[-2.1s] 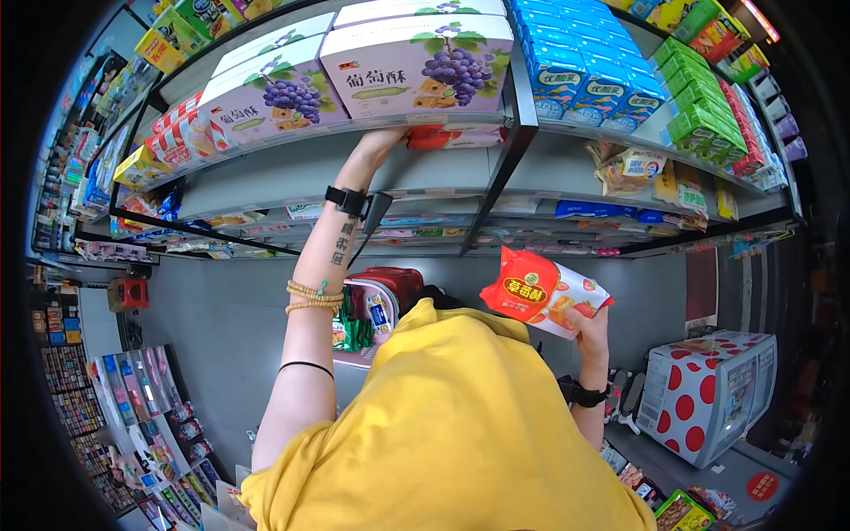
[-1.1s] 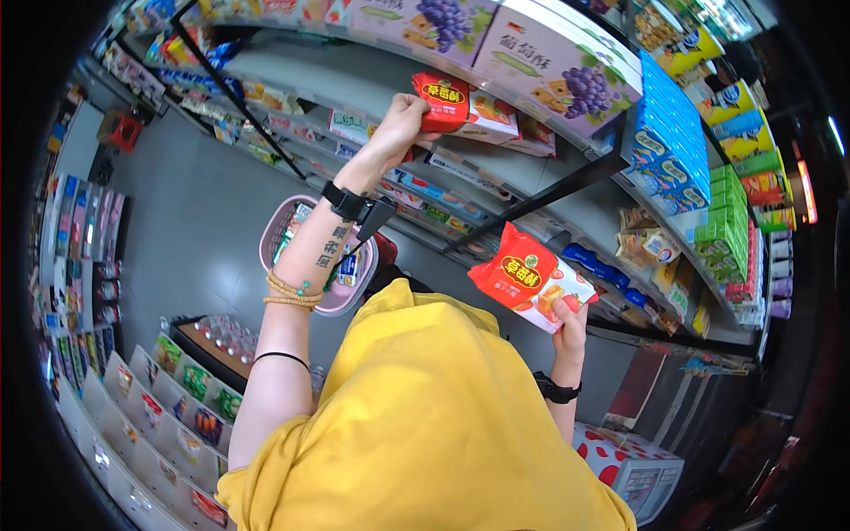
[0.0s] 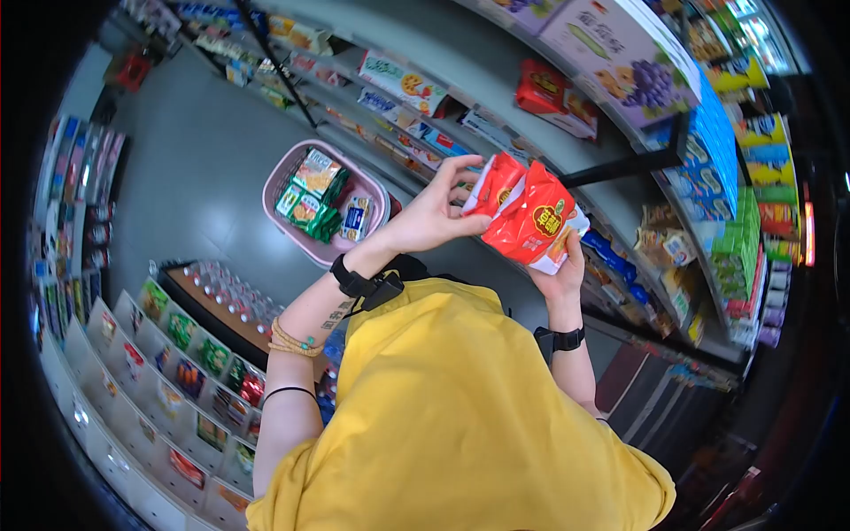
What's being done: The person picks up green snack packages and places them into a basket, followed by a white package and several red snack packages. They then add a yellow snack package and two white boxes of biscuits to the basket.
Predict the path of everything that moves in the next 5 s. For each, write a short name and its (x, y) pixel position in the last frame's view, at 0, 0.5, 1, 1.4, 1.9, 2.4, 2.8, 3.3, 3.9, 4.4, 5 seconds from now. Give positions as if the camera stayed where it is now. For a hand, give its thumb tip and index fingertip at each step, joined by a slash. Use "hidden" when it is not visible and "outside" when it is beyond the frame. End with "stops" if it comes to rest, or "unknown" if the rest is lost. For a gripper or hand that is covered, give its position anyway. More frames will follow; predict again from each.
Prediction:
red and white strawberry pastry pack: (541, 223) (606, 297) (662, 352) hidden hidden hidden hidden (712, 396) (710, 398) (709, 396) (709, 387)
red and white strawberry pastry pack: (497, 189) (594, 271) (631, 322) (650, 353) (657, 368) (658, 378) (671, 394) (677, 395) (674, 396) (671, 394) (672, 389)
left hand: (489, 223)/(482, 162) (583, 309)/(626, 244) (655, 204)/(662, 193) (579, 117)/(568, 66) (564, 134)/(573, 76) (553, 128)/(559, 81) (541, 119)/(554, 82) (526, 103)/(549, 72) stops
right hand: (574, 230)/(550, 209) (614, 276)/(589, 244) (628, 309)/(623, 277) (647, 327)/(655, 302) (656, 340)/(666, 316) (659, 352)/(670, 327) (674, 368)/(690, 342) (682, 369)/(697, 339) (678, 372)/(693, 339) (676, 361)/(693, 338) (676, 357)/(693, 333)

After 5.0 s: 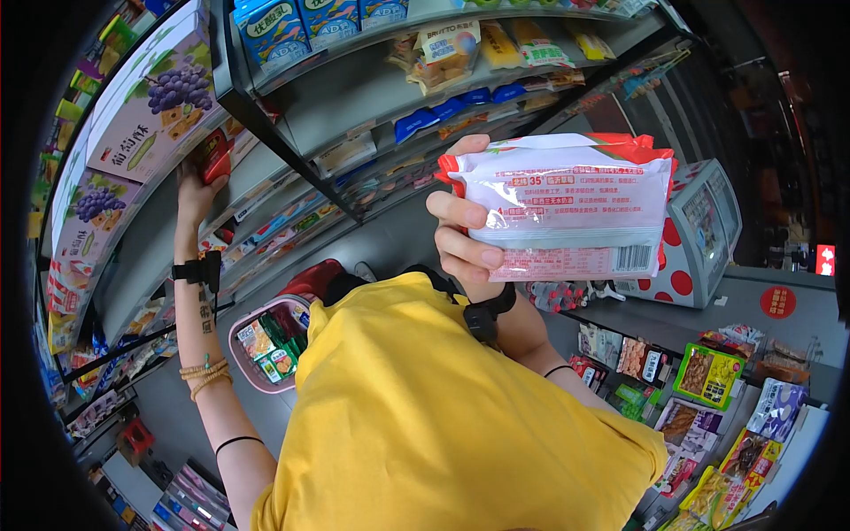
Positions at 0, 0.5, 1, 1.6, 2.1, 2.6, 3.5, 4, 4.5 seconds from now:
red and white strawberry pastry pack: (618, 141) (618, 137) (622, 142) (619, 136) (504, 103) (354, 277) (394, 405) (379, 417) hidden
red and white strawberry pastry pack: (560, 212) (559, 210) (560, 211) (560, 206) (497, 170) (328, 319) (377, 431) (356, 456) hidden
red and white strawberry pastry pack: (219, 150) (219, 150) (219, 151) (216, 160) (209, 234) (303, 349) (370, 436) (346, 476) (357, 491)
left hand: (220, 176)/(199, 145) (221, 176)/(197, 146) (229, 177)/(201, 145) (230, 180)/(186, 152) (230, 268)/(174, 266) (331, 362)/(273, 355) (392, 445)/(345, 441) (374, 486)/(309, 492) (361, 497)/(303, 529)
right hand: (523, 167)/(487, 134) (522, 167)/(484, 135) (523, 171)/(479, 138) (519, 163)/(486, 138) (445, 159)/(403, 157) (337, 245)/(308, 248) (386, 398)/(369, 382) (355, 421)/(329, 398) unknown

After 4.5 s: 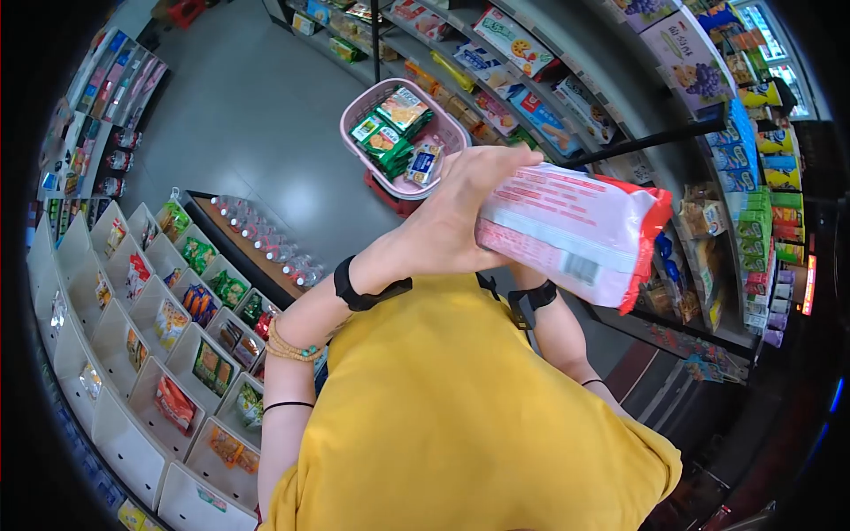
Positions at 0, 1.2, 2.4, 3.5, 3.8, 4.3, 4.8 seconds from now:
red and white strawberry pastry pack: hidden (534, 198) (490, 210) (470, 217) (481, 212) (484, 206) (476, 206)
red and white strawberry pastry pack: (571, 234) (482, 194) (435, 204) (396, 209) (407, 205) stops
left hand: (515, 244)/(531, 149) (500, 247)/(526, 225) (453, 259)/(485, 238) (419, 270)/(462, 245) (425, 264)/(473, 239) (432, 256)/(477, 232) (428, 257)/(468, 232)

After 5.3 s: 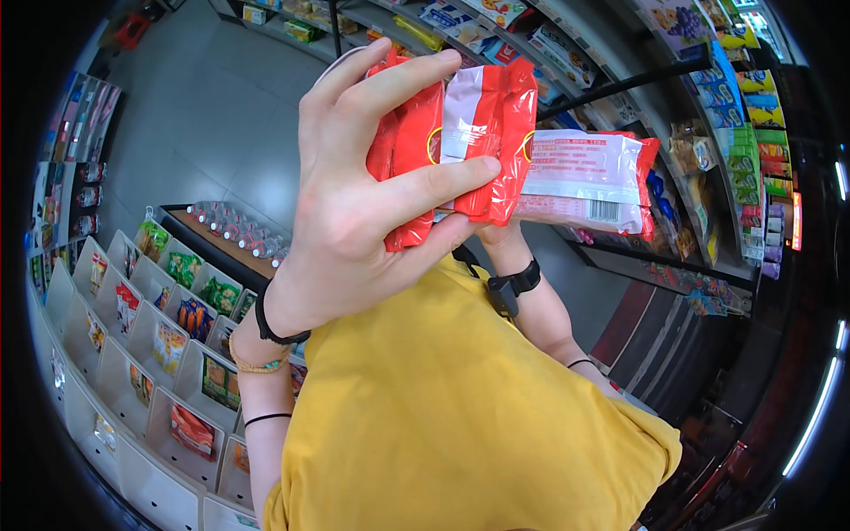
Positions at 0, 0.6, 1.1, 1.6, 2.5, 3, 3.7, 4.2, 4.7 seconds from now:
red and white strawberry pastry pack: hidden hidden hidden (423, 120) (399, 126) stops
red and white strawberry pastry pack: (487, 135) (525, 126) (512, 94) hidden hidden hidden hidden hidden hidden
red and white strawberry pastry pack: (408, 143) (490, 112) (480, 84) hidden hidden hidden hidden hidden hidden
left hand: (440, 210)/(483, 167) (505, 185)/(514, 154) (492, 101)/(463, 55) (383, 98)/(402, 109) (362, 121)/(380, 123) (285, 182)/(290, 188) (260, 203)/(258, 207) (270, 205)/(268, 207) (258, 211)/(255, 214)

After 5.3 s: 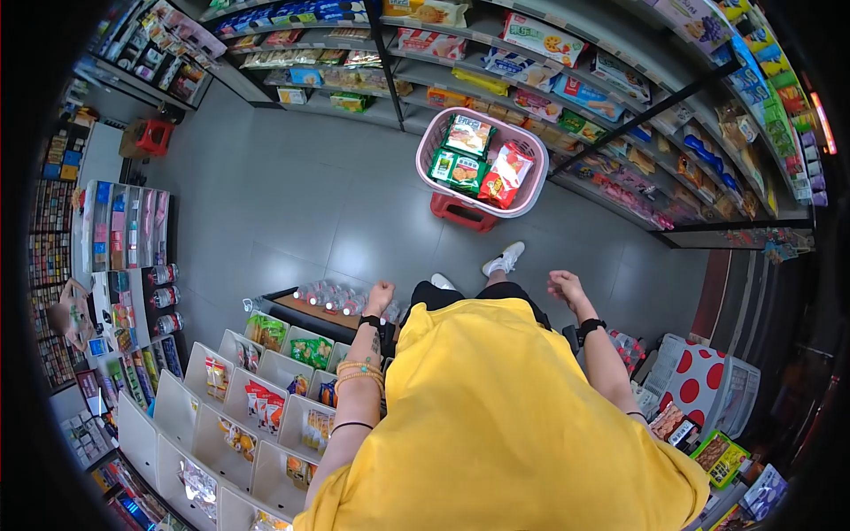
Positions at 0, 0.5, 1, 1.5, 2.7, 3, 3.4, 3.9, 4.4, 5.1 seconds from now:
pink plastic basket: (481, 161) (481, 161) (481, 163) (482, 155) (478, 139) (483, 144) stops
yellow and white biscuit pack: (425, 11) (425, 11) (425, 11) (425, 11) (419, 10) (428, 41) (449, 112) (496, 198) (500, 183) (500, 163)
left hand: (392, 284)/(389, 286) (371, 302)/(368, 306) (348, 274)/(347, 278) (394, 119)/(392, 110) (409, 5)/outside (415, 36)/(438, 18) (444, 29)/(456, 13) (433, 4)/outside (429, 7)/(429, 4) (425, 9)/(430, 0)
right hand: (553, 276)/(549, 273) (509, 216)/(508, 190) (507, 191)/(498, 167) (519, 178)/(517, 168) (469, 167)/(476, 163) (447, 77)/(483, 47) (463, 111)/(488, 108) (506, 203)/(518, 214) (508, 191)/(519, 202) (501, 171)/(526, 180)

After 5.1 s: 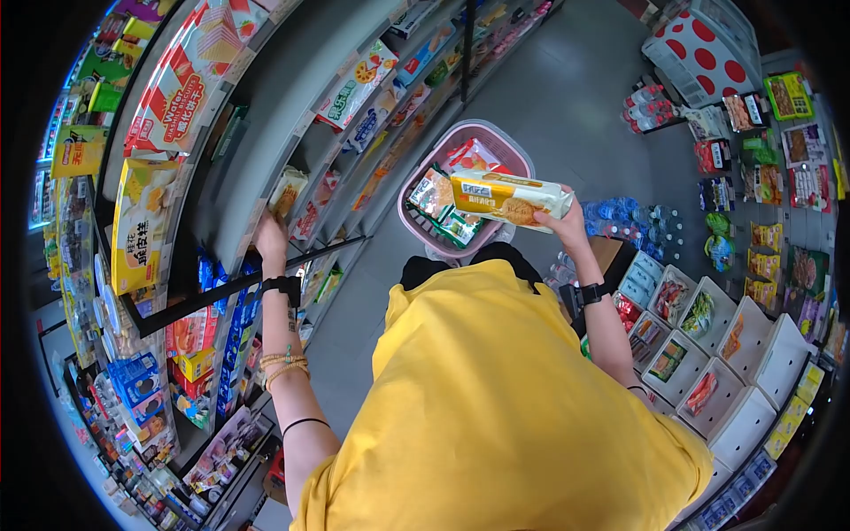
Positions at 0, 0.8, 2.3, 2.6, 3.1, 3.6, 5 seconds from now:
yellow and white biscuit pack: (511, 199) (517, 188) (521, 185) (518, 183) (516, 179) (518, 163) (524, 152)
yellow and white biscuit pack: (286, 196) (294, 209) (397, 224) (400, 219) stops
left hand: (277, 214)/(265, 206) (284, 237)/(271, 213) (393, 229)/(377, 212) (412, 236)/(397, 214) (409, 231)/(395, 208) (411, 232)/(399, 212) (411, 233)/(399, 215)
right hand: (537, 213)/(548, 188) (550, 223)/(546, 215) (572, 215)/(589, 217) (569, 213)/(588, 214) (567, 208)/(594, 203) (565, 191)/(592, 160) (584, 182)/(580, 170)

